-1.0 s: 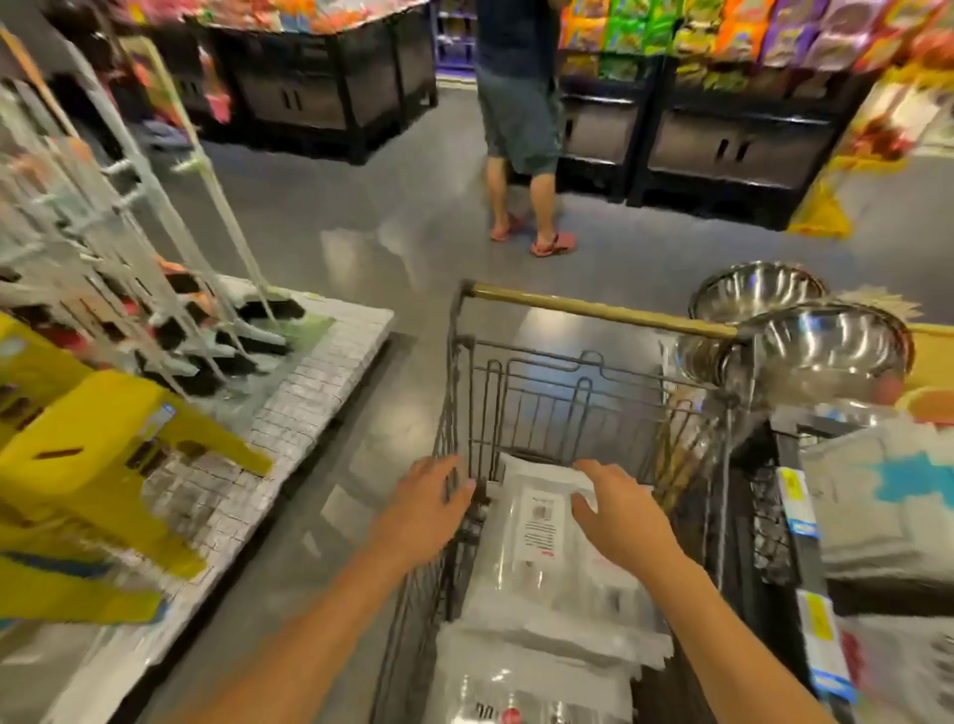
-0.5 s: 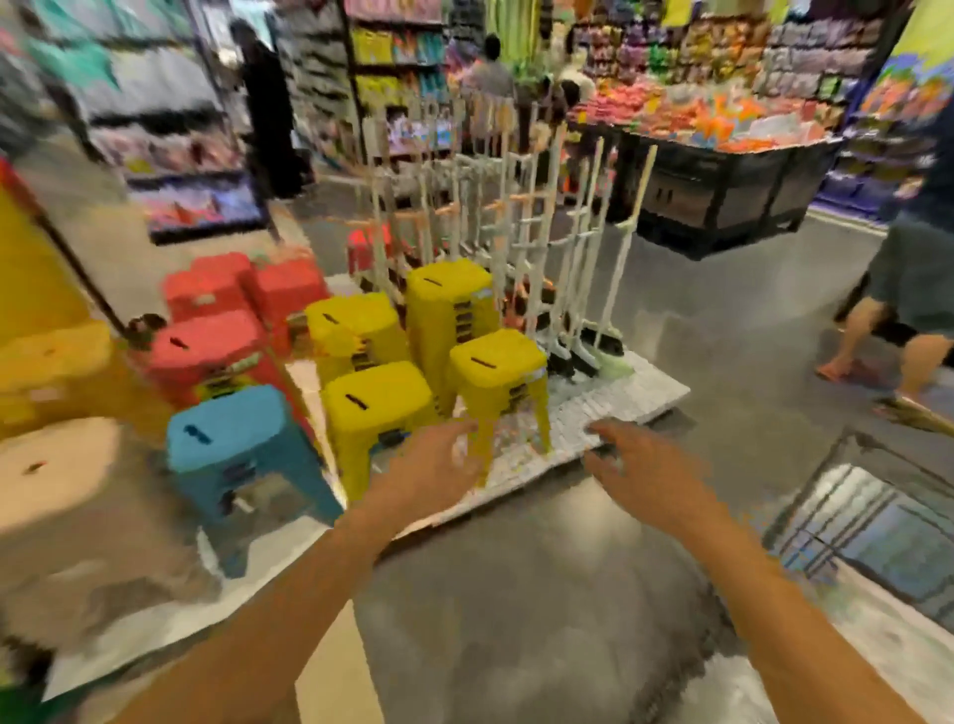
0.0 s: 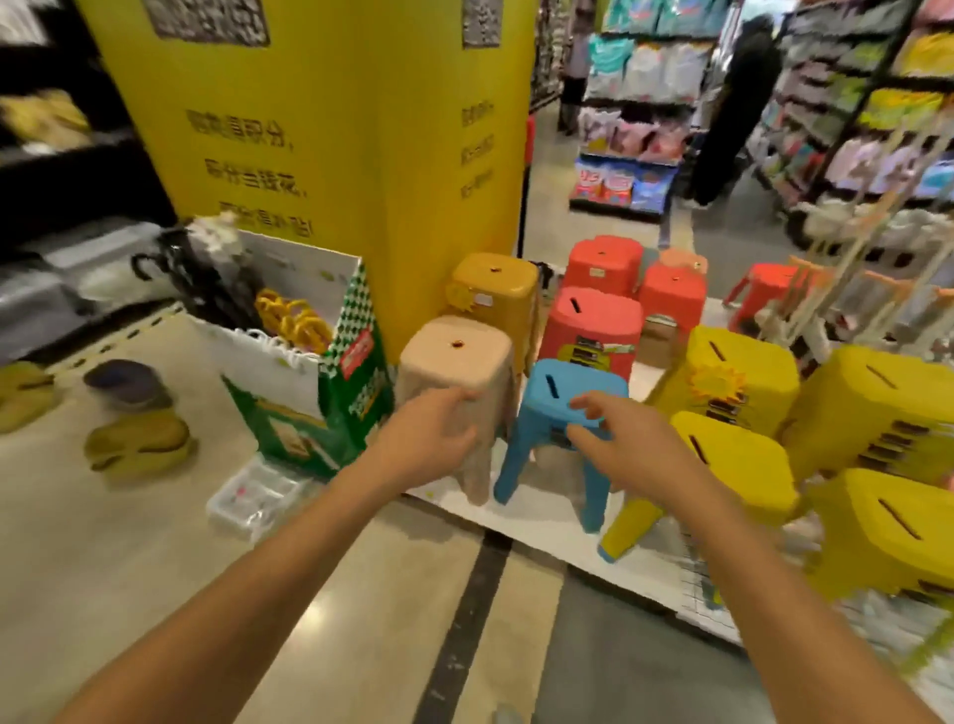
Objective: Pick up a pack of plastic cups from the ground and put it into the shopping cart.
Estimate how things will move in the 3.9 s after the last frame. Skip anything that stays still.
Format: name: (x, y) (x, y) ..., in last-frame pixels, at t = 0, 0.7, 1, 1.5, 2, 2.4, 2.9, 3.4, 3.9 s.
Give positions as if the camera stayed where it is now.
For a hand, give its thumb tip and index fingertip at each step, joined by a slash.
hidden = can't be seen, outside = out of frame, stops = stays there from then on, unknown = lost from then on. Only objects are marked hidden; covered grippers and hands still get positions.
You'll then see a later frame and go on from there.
clear pack of plastic cups: (259, 497) (259, 497) (259, 497) (259, 497) (259, 497) (259, 497) (252, 499) (126, 511) outside
left hand: (481, 425)/(478, 389) (251, 396)/(234, 382) (185, 386)/(170, 381) (152, 376)/(141, 373) (182, 444)/(165, 444) (223, 503)/(207, 499) (235, 516)/(222, 512) (114, 533)/(86, 535) outside
right hand: (568, 423)/(567, 399) (331, 350)/(322, 339) (255, 341)/(250, 334) (207, 342)/(205, 341) (230, 418)/(231, 415) (263, 468)/(265, 460) (272, 481)/(266, 468) (152, 473)/(133, 466) outside

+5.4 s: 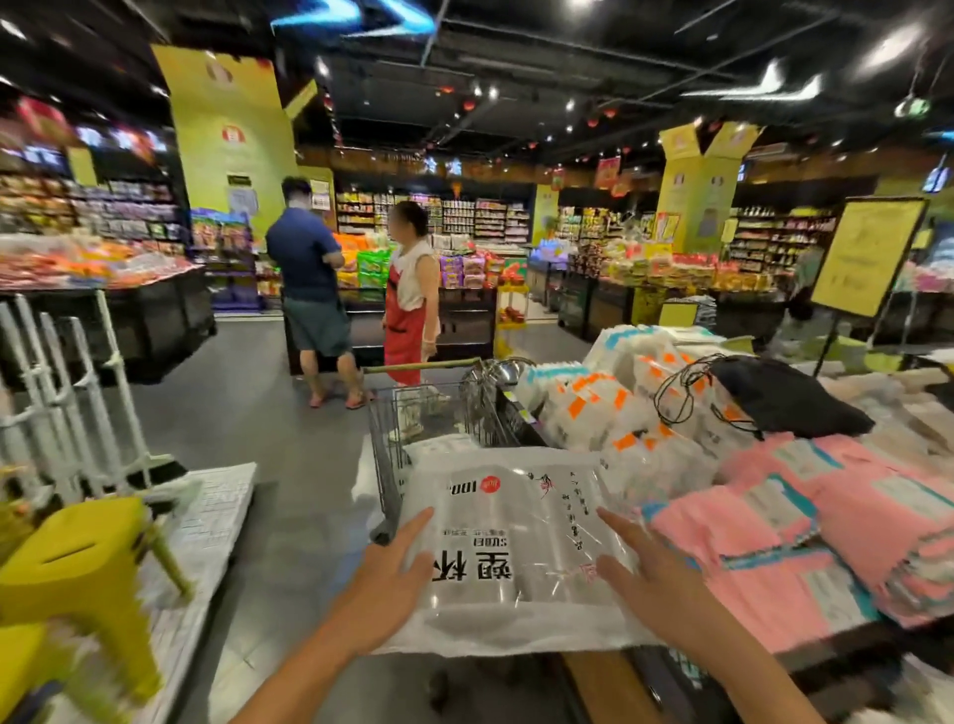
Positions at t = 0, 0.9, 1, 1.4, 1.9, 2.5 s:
clear pack of plastic cups: (511, 549) (468, 440) (465, 440) (456, 453) (465, 491) (471, 505)
left hand: (437, 550)/(440, 505) (430, 439)/(430, 419) (427, 441)/(427, 423) (426, 455)/(424, 438) (445, 501)/(439, 472) (450, 502)/(445, 484)
right hand: (599, 558)/(596, 504) (511, 428)/(506, 410) (508, 428)/(503, 411) (491, 440)/(489, 423) (500, 491)/(492, 456) (505, 496)/(503, 478)

